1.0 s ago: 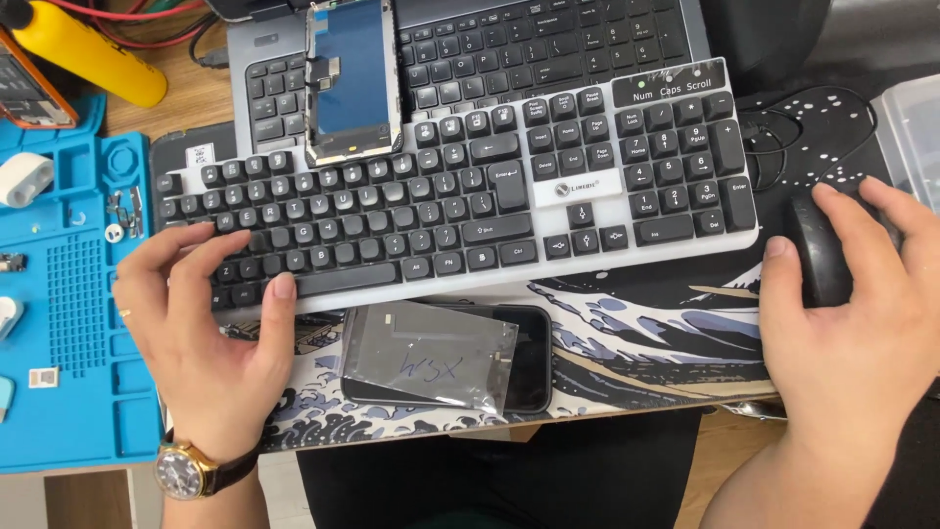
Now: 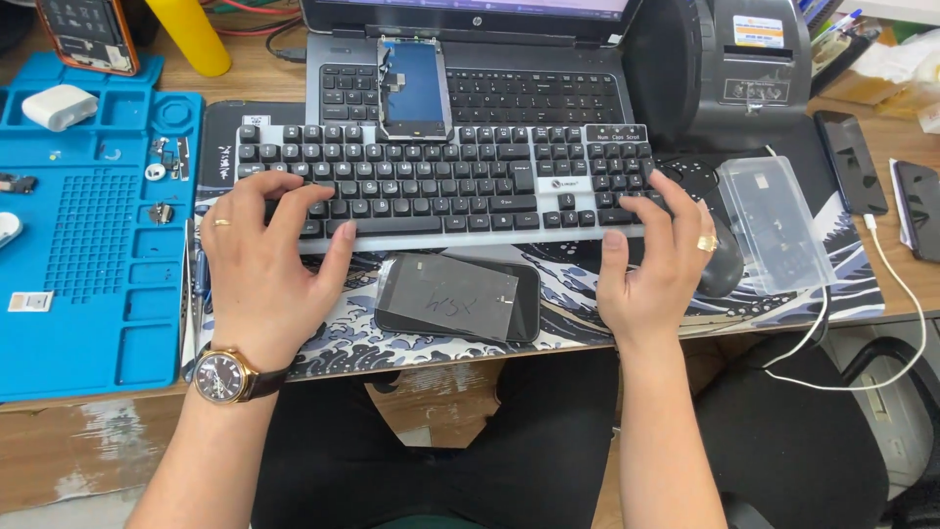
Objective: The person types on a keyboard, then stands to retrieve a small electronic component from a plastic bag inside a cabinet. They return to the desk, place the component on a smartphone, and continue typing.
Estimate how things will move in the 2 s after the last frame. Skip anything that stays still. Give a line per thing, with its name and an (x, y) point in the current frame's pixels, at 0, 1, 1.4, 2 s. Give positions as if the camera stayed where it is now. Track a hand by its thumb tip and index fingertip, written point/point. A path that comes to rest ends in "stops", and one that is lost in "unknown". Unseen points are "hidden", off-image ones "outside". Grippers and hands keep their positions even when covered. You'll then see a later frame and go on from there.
right hand: (616, 229)/(620, 206) (610, 217)/(624, 186) (622, 188)/(627, 153) (608, 209)/(609, 177)

